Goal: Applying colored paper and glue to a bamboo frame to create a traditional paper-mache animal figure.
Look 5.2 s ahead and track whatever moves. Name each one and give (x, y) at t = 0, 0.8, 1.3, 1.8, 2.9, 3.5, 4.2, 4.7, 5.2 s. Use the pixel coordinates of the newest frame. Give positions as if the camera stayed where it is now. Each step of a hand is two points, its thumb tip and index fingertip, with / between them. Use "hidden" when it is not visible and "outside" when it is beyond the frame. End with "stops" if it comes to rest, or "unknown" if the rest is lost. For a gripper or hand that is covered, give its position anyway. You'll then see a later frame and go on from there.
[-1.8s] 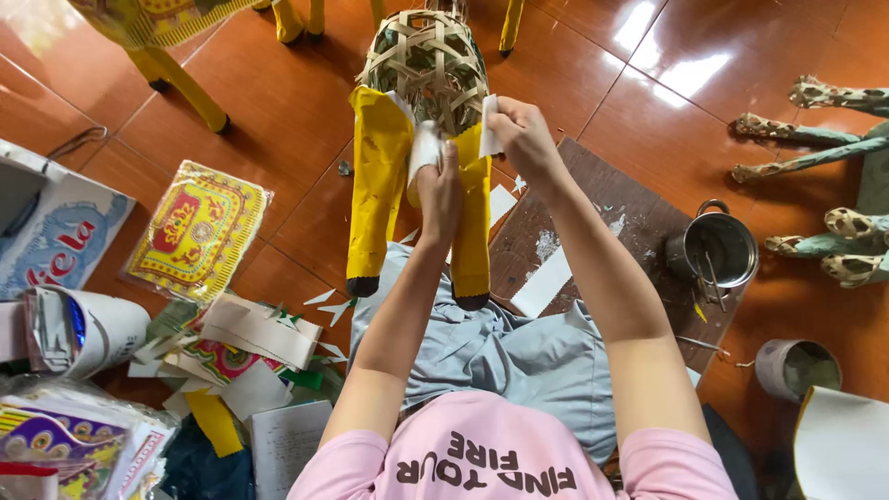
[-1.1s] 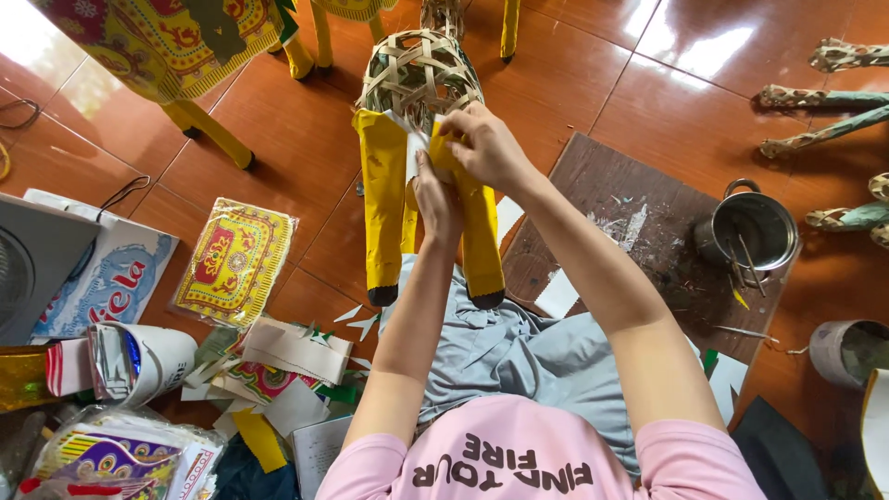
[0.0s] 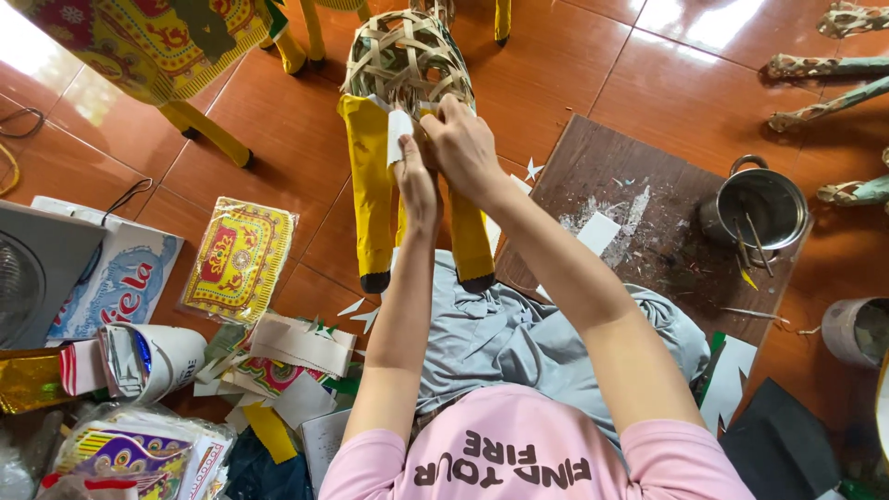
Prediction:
bamboo animal frame with yellow legs: (407, 117) (387, 118) (387, 120) (392, 124) (392, 127) (397, 126) (406, 136) stops
yellow paper piece with white back: (417, 133) (429, 104) (445, 107) (436, 130) (437, 138) (442, 139) (449, 145) stops
left hand: (401, 136)/(411, 119) (451, 129)/(439, 114) (456, 149)/(425, 86) (465, 182)/(403, 140) (463, 184)/(423, 148) (467, 186)/(443, 154) (449, 254)/(436, 220) (457, 255)/(448, 229) (458, 258)/(451, 229)
right hand: (426, 133)/(428, 125) (454, 132)/(452, 100) (472, 86)/(464, 100) (469, 93)/(460, 104) (467, 106)/(465, 106) (461, 109)/(439, 117) (490, 169)/(453, 172) (473, 177)/(443, 180) (495, 159)/(479, 148)

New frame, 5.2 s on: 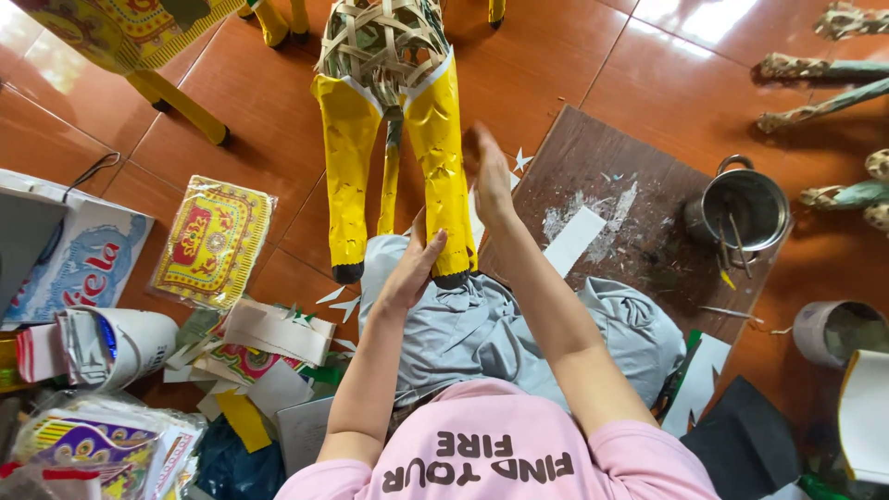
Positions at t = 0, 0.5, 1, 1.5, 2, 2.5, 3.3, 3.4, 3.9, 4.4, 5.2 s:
wide yellow paper strip with white back: (572, 242) (572, 242) (572, 242) (585, 248) (565, 248) (549, 246) (525, 258) (523, 256) (531, 258) (533, 256) (542, 258)
wooden glue brush: (725, 247) (725, 247) (725, 247) (725, 247) (752, 236) (718, 239) (541, 242) (542, 236) (526, 331) (563, 271) (704, 246)
left hand: (442, 231)/(437, 203) (448, 230)/(446, 206) (426, 239)/(434, 210) (537, 289)/(532, 281) (522, 294)/(514, 283) (509, 290)/(514, 280) (516, 297)/(518, 293) (513, 295)/(520, 294) (515, 294)/(526, 299) (514, 291)/(527, 295) (516, 285)/(530, 290)
right hand: (487, 135)/(472, 124) (447, 95)/(454, 75) (547, 147)/(531, 136) (564, 293)/(566, 277) (734, 269)/(740, 256) (700, 283)/(689, 275) (567, 282)/(559, 262) (562, 274)/(557, 257) (557, 373)/(549, 356) (582, 323)/(575, 296) (696, 271)/(702, 257)

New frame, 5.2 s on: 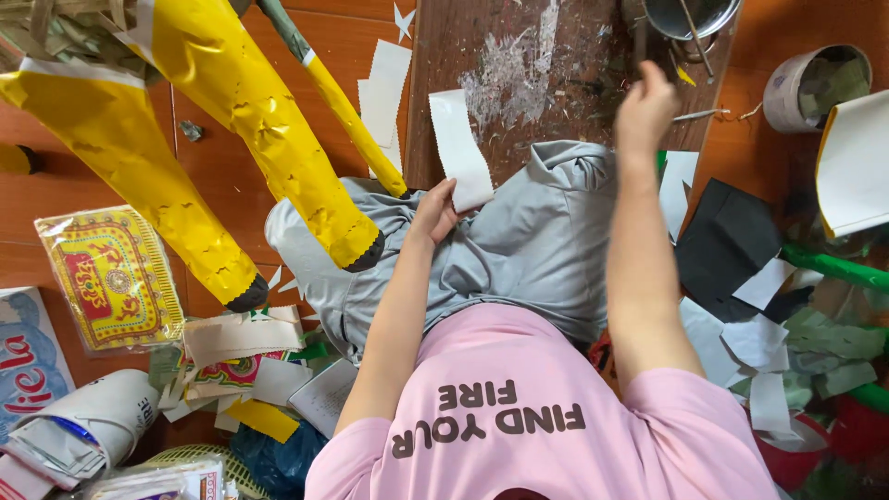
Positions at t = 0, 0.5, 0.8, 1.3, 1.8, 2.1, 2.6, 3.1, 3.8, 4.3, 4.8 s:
wide yellow paper strip with white back: (460, 149) (464, 127) (465, 131) (462, 177) (417, 272) (399, 223) (38, 16) outside outside (126, 8) (122, 18)
wooden glue brush: (640, 42) (663, 16) stops
left hand: (451, 178)/(468, 175) (447, 137)/(463, 127) (446, 135)/(459, 126) (433, 161)/(421, 135) (462, 259)/(417, 208) (364, 289)/(345, 280) outside outside/(14, 40) (40, 41)/(53, 42) outside/(85, 7) (21, 66)/(100, 38)
right hand: (638, 81)/(641, 61) (491, 187)/(476, 163) (504, 180)/(489, 174) (493, 162)/(488, 161) (423, 256)/(398, 251) (502, 91)/(478, 101) outside outside outside outside outside

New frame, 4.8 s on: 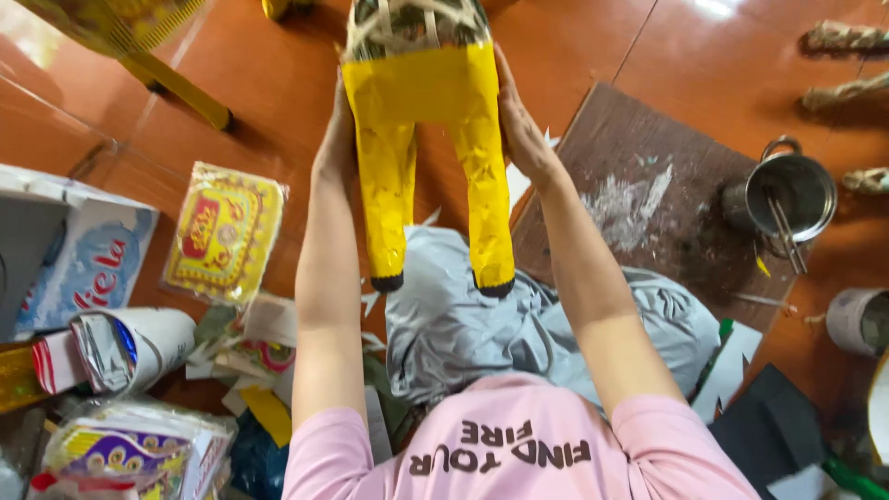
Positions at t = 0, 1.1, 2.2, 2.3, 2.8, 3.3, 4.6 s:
wide yellow paper strip with white back: (421, 85) hidden hidden hidden (416, 24) stops
folded stack of yellow-and-white paper strips: (271, 319) (271, 319) (294, 321) (343, 331) (574, 306) (588, 267) (629, 240)
red-handled scissors: hidden hidden hidden hidden hidden (723, 423) (706, 386)
left hand: (332, 86)/(377, 88) (312, 323)/(309, 321) (297, 324)/(300, 300) (361, 330)/(365, 291) (552, 275)/(559, 237) (575, 236)/(579, 225) (600, 249)/(607, 225)
right hand: (506, 91)/(497, 43) (576, 224)/(571, 222) (525, 297)/(515, 300) (508, 332)/(483, 319) (592, 285)/(554, 263) (527, 272)/(516, 277) (627, 395)/(643, 382)

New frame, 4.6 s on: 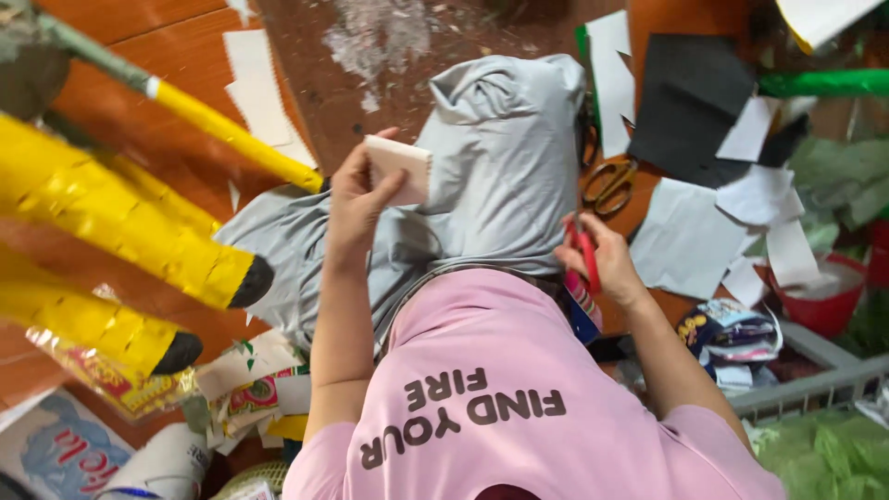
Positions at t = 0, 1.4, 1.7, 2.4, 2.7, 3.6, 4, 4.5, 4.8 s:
folded stack of yellow-and-white paper strips: (397, 169) (432, 195) (397, 169) (365, 193) (368, 199) (392, 201) (423, 177) (420, 97) (434, 72)
red-handled scissors: (583, 247) (453, 180) (450, 174) (445, 229) (454, 230) (631, 193) (620, 175) stops
left hand: (403, 173)/(393, 133) (426, 204)/(425, 187) (386, 193)/(390, 184) (346, 169)/(367, 169) (351, 178)/(376, 180) (388, 178)/(405, 180) (422, 163)/(438, 163) (393, 127)/(391, 126) (400, 92)/(397, 92)
right hand: (555, 252)/(563, 225) (450, 206)/(453, 156) (442, 181)/(448, 149) (473, 255)/(443, 237) (479, 253)/(450, 237) (618, 204)/(630, 202) (450, 155)/(437, 122) outside outside

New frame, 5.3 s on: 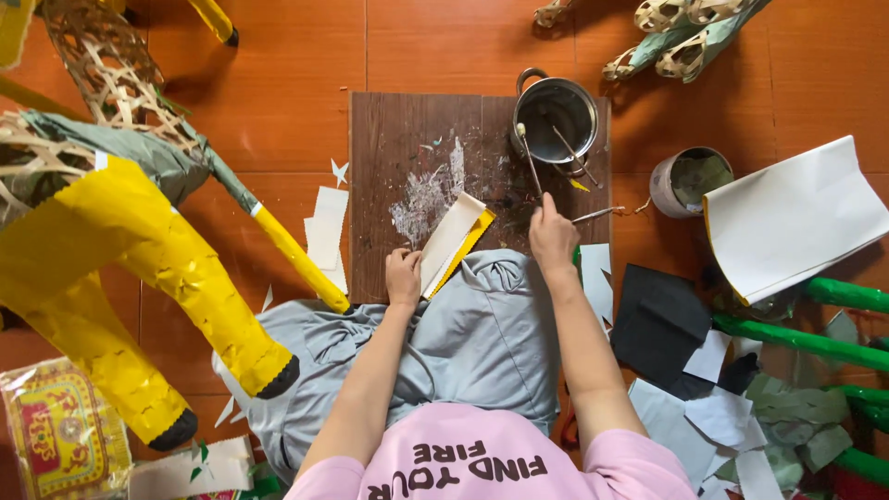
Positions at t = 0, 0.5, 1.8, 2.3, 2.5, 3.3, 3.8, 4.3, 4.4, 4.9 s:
wooden glue brush: (531, 162) (529, 161) (394, 334) (421, 324) (394, 270) (514, 153) (497, 203) stops
yellow serrated paper strip with white back: hidden (394, 259) (401, 255) (396, 257) (396, 261) (395, 269) (375, 284) (268, 314) (178, 314) (33, 199)
left hand: (420, 257)/(419, 252) (394, 289)/(388, 282) (404, 294)/(417, 292) (396, 293)/(409, 287) (397, 296)/(412, 291) (388, 290)/(406, 284) (352, 294)/(358, 282) (185, 376)/(168, 378) (91, 378)/(77, 385) outside
right hand: (540, 208)/(548, 190) (540, 201)/(525, 207) (453, 351)/(444, 341) (475, 350)/(462, 341) (449, 299)/(430, 280) (534, 179)/(535, 163) (382, 287)/(381, 282) (344, 269)/(338, 265) (297, 240)/(288, 233) (142, 124)/(168, 151)

